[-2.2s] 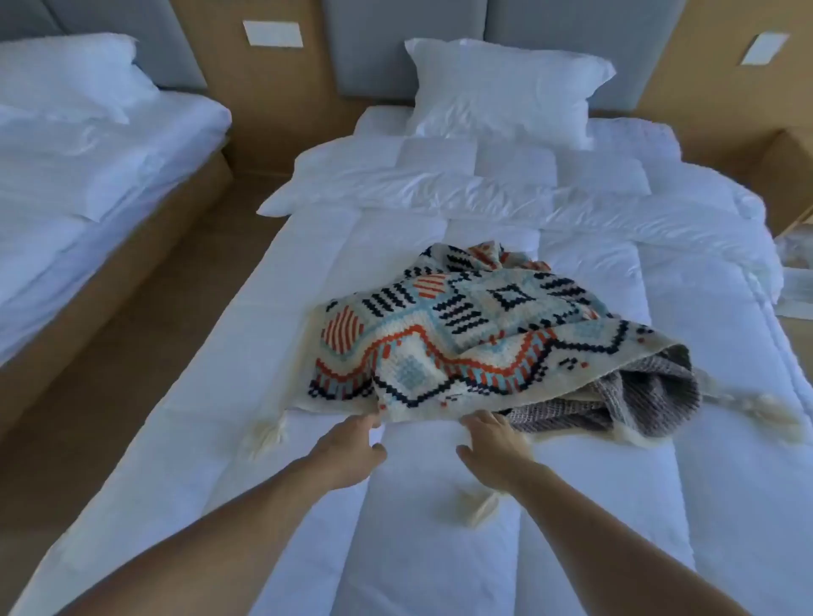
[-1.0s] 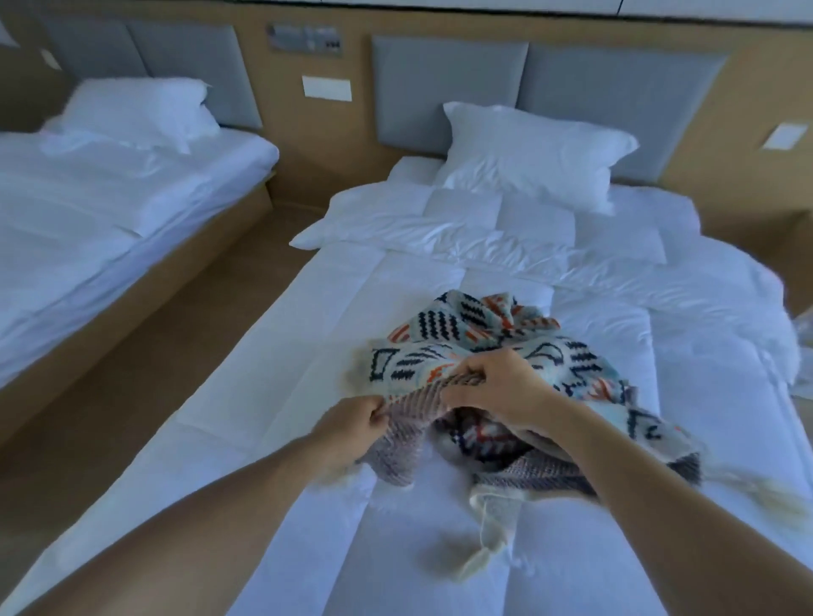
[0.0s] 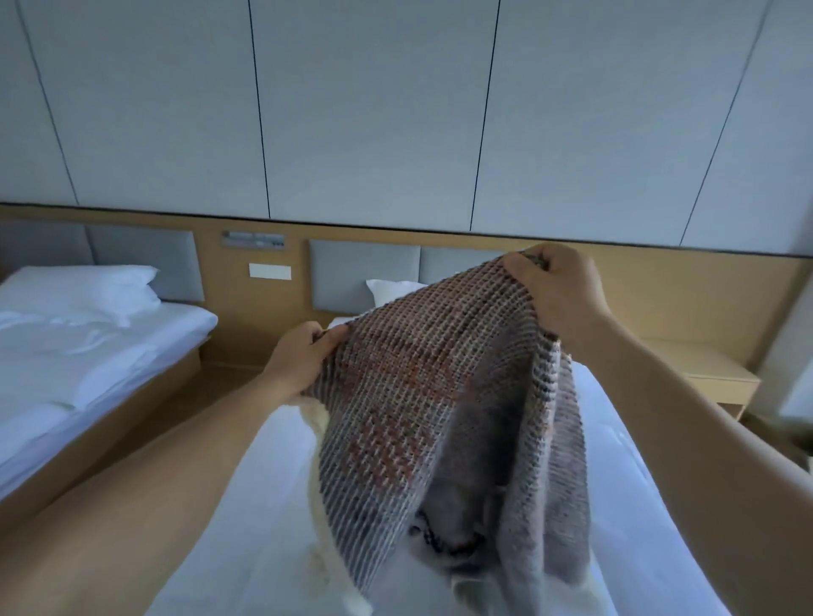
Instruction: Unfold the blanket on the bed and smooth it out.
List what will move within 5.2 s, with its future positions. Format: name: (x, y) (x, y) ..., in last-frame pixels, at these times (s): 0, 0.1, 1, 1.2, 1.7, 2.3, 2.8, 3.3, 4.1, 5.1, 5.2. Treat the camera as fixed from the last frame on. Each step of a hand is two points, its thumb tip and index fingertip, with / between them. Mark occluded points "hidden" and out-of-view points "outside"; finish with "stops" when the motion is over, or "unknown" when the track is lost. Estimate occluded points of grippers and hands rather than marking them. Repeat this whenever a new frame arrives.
patterned knit blanket with tassels: (445, 406) (434, 414) (442, 460) (434, 433) (443, 435) (437, 495) (434, 451) (472, 521) (444, 478) (424, 529) (426, 534)
left hand: (346, 322)/(320, 352) (360, 313)/(337, 342) (460, 295)/(453, 303) (414, 206)/(391, 234) (341, 303)/(338, 328) (456, 392)/(461, 398) (402, 245)/(402, 258) (488, 410)/(499, 388) (419, 317)/(416, 324) (446, 401)/(464, 376) (442, 405)/(466, 380)
right hand: (508, 253)/(512, 268) (505, 258)/(508, 271) (454, 386)/(465, 384) (461, 419)/(473, 428) (548, 308)/(520, 311) (452, 366)/(450, 369) (498, 435)/(484, 440) (490, 409)/(484, 419) (538, 445)/(547, 481) (451, 414)/(465, 428) (454, 411)/(458, 423)

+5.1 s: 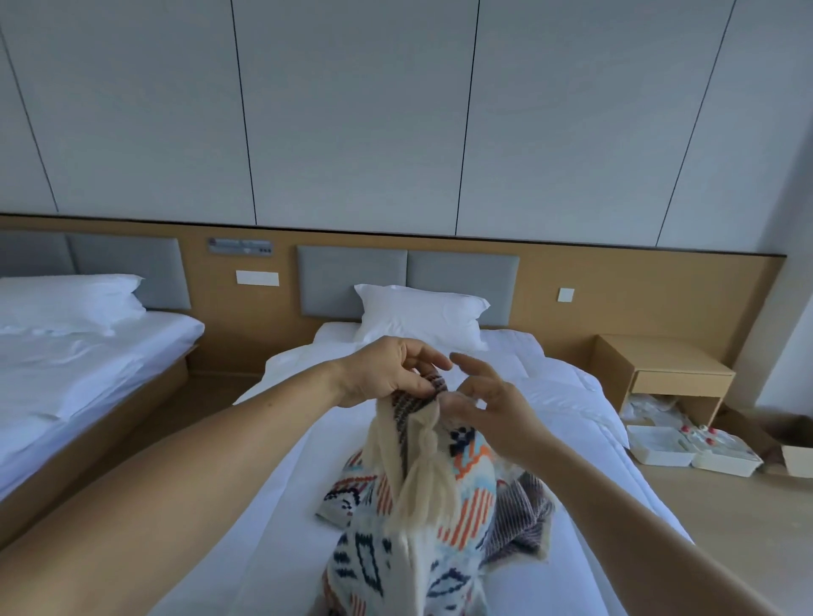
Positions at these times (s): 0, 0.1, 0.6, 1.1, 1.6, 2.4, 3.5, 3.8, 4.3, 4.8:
patterned knit blanket with tassels: (413, 514) (414, 519) (408, 515) (414, 523) (408, 501) (377, 393) (379, 408) (389, 421) (389, 414) (405, 412)
left hand: (431, 392)/(447, 369) (427, 395)/(449, 372) (403, 388)/(397, 397) (411, 400)/(411, 414) (395, 382)/(405, 383) (381, 170)/(386, 182) (359, 217)/(363, 226) (356, 224)/(360, 232) (390, 211)/(389, 220) (394, 205)/(394, 217)
right hand: (435, 403)/(448, 416) (438, 400)/(442, 412) (442, 378)/(453, 392) (415, 391)/(448, 403) (418, 403)/(434, 406) (392, 290)/(392, 301) (415, 332)/(414, 348) (377, 356)/(413, 308) (414, 337)/(441, 294) (430, 353)/(418, 359)

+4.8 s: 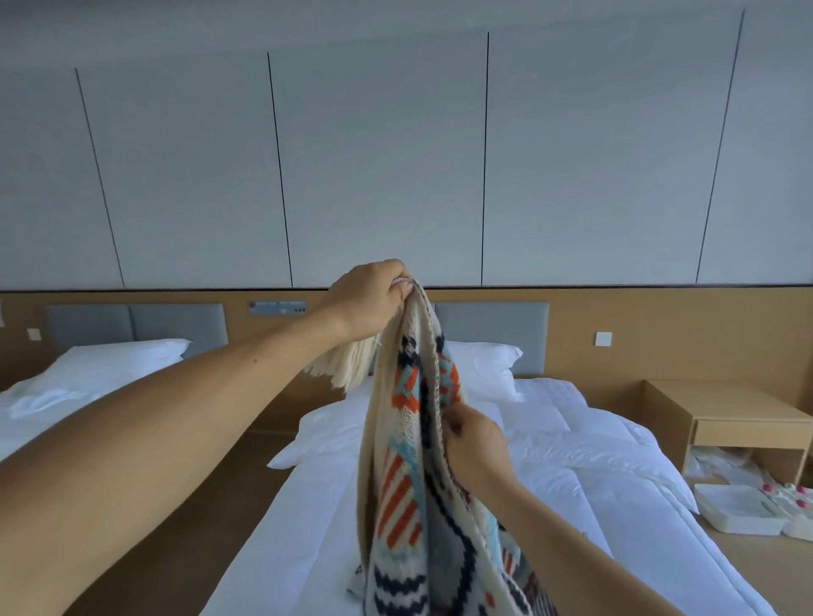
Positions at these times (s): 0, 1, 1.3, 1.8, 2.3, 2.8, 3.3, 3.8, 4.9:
patterned knit blanket with tassels: (426, 483) (433, 488) (459, 485) (462, 504) (478, 486) (465, 495) (460, 510) (446, 476) (478, 526)
left hand: (406, 278)/(407, 288) (357, 277)/(351, 291) (316, 316)/(318, 328) (301, 361)/(309, 372) (350, 354)/(338, 380) (417, 356)/(419, 369) (447, 391)/(423, 398) (384, 318)/(378, 325) (450, 403)/(440, 401)
right hand: (450, 417)/(439, 424) (496, 437)/(498, 451) (502, 357)/(503, 353) (481, 363)/(498, 384) (521, 345)/(526, 369) (462, 364)/(458, 384) (441, 385)/(449, 384) (512, 421)/(539, 431) (540, 450)/(525, 428)

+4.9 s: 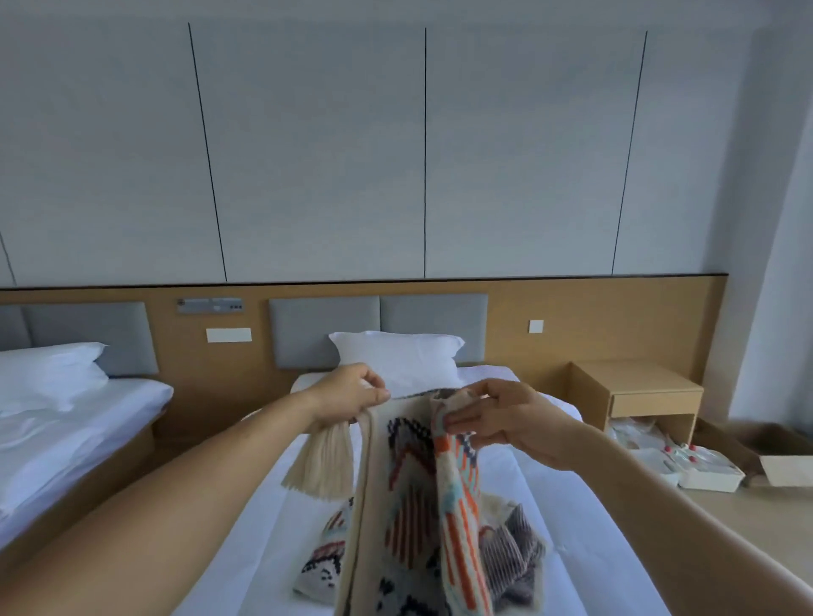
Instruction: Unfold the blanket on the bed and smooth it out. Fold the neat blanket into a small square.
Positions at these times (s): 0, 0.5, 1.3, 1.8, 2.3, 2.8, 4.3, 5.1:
patterned knit blanket with tassels: (417, 508) (431, 541) (397, 547) (360, 485) (340, 486) (334, 493) (606, 513) outside
left hand: (389, 392)/(380, 392) (406, 434)/(413, 423) (370, 465)/(387, 433) (323, 328)/(362, 326) (287, 343)/(327, 336) (244, 350)/(266, 361) (562, 321)/(560, 332) (702, 374)/(699, 374)
right hand: (472, 430)/(459, 411) (424, 438)/(425, 428) (375, 453)/(405, 450) (441, 443)/(462, 408) (438, 453)/(438, 462) (405, 409)/(444, 410) (765, 387)/(801, 406) outside

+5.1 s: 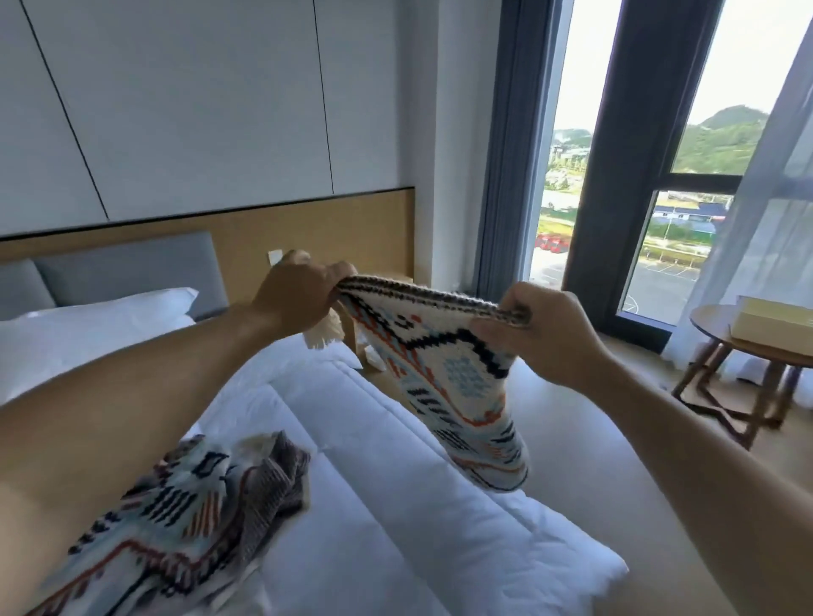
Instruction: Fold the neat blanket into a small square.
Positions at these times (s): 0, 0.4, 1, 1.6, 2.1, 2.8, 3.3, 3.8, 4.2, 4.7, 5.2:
patterned knit blanket with tassels: (451, 381) outside outside outside outside outside outside outside outside outside outside
left hand: (341, 277)/(343, 277) (140, 612)/(159, 611) outside outside outside outside outside outside outside outside (383, 572)/(380, 578)
right hand: (475, 326)/(506, 327) outside outside outside outside outside outside outside outside/(325, 599) (374, 598)/(384, 575) (404, 587)/(417, 578)

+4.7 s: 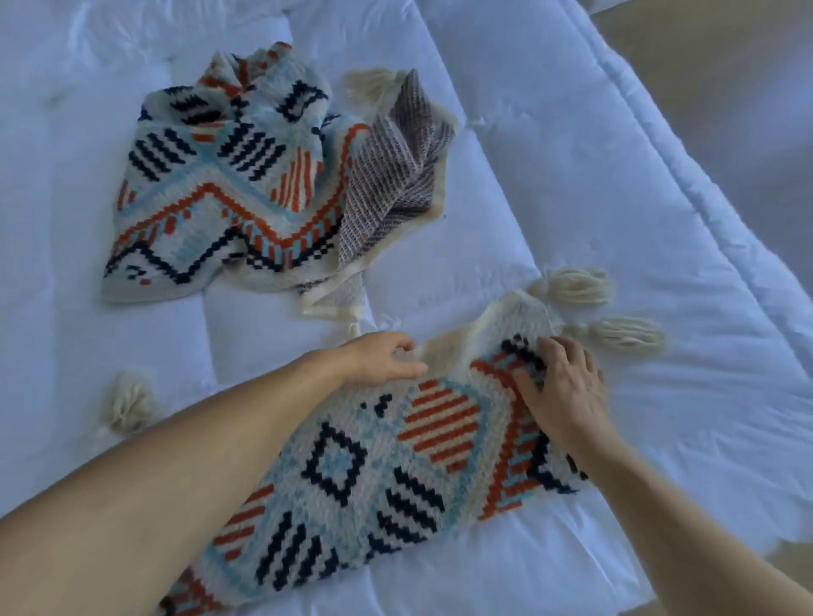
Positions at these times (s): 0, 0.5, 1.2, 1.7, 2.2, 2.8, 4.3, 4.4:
patterned knit blanket with tassels: (362, 457) (395, 456) (419, 445) (411, 444) (419, 458) (424, 460) (427, 450) (422, 447)
left hand: (427, 368)/(412, 342) (543, 343)/(529, 339) (570, 321)/(536, 320) (545, 290)/(534, 278) (546, 291)/(533, 295) (550, 298)/(536, 302) (561, 304)/(553, 299) (560, 309)/(551, 300)
right hand: (519, 369)/(540, 342) (571, 377)/(589, 365) (605, 386)/(610, 404) (601, 401)/(624, 392) (616, 452)/(649, 486) (625, 477)/(641, 495) (639, 432)/(668, 477) (628, 430)/(655, 470)

